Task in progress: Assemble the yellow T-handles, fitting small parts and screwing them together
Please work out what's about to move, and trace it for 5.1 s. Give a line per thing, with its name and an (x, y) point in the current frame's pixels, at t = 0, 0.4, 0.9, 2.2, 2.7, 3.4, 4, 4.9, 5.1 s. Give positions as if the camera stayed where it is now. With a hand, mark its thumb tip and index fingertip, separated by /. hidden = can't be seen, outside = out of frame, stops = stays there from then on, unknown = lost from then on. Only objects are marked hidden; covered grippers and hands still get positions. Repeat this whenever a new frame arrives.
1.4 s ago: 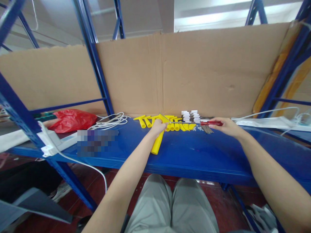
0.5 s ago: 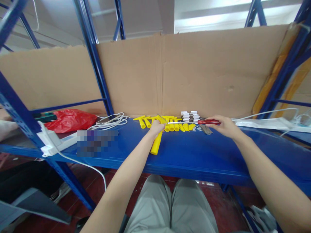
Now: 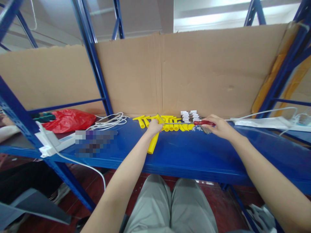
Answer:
red-handled screwdriver: (193, 123) (193, 125) (192, 127) stops
right hand: (202, 124)/(199, 122) (200, 128)/(203, 125) (199, 127)/(201, 129) (197, 130)/(199, 128) (197, 130)/(199, 128) (194, 134)/(196, 132) (193, 132)/(197, 136) (196, 131)/(196, 129) (195, 131)/(197, 129)

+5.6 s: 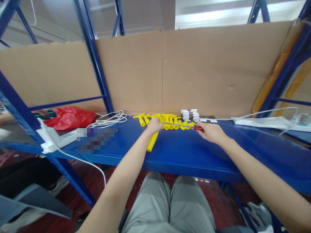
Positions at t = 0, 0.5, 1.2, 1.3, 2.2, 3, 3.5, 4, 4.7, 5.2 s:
right hand: (198, 129)/(197, 127) (196, 130)/(197, 128) (195, 131)/(196, 128) (194, 131)/(195, 129) (192, 128)/(193, 127) (192, 130)/(193, 129) (191, 129)/(192, 129) (191, 130)/(192, 130) (191, 127)/(192, 128) (194, 126)/(193, 124)

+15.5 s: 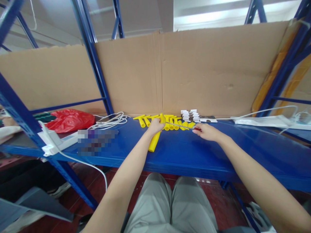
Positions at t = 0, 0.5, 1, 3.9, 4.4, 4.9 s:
yellow T-handle: (156, 136) (157, 135) (157, 133) (168, 131) stops
red-handled screwdriver: (192, 129) (202, 130) (204, 131) stops
left hand: (163, 125)/(165, 125) (162, 124)/(163, 124) (163, 124)/(161, 117) (173, 130)/(180, 125) (174, 130)/(180, 124) (175, 129)/(180, 128)
right hand: (193, 130)/(194, 132) (203, 130)/(202, 132) (204, 131)/(204, 132) unknown

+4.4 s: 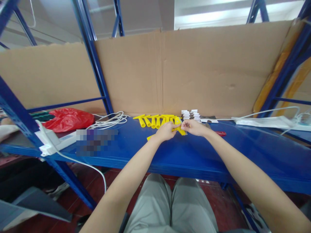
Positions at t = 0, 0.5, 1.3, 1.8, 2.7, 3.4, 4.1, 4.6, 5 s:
yellow T-handle: (168, 131) (168, 132) (168, 131) (168, 131) (169, 130) (170, 126) stops
right hand: (182, 128)/(183, 129) (182, 129)/(183, 130) (183, 129)/(181, 131) (182, 129)/(181, 130) (181, 126)/(184, 122) (183, 124)/(184, 120) (181, 125)/(183, 125) (181, 124)/(182, 125) (203, 123)/(201, 123)

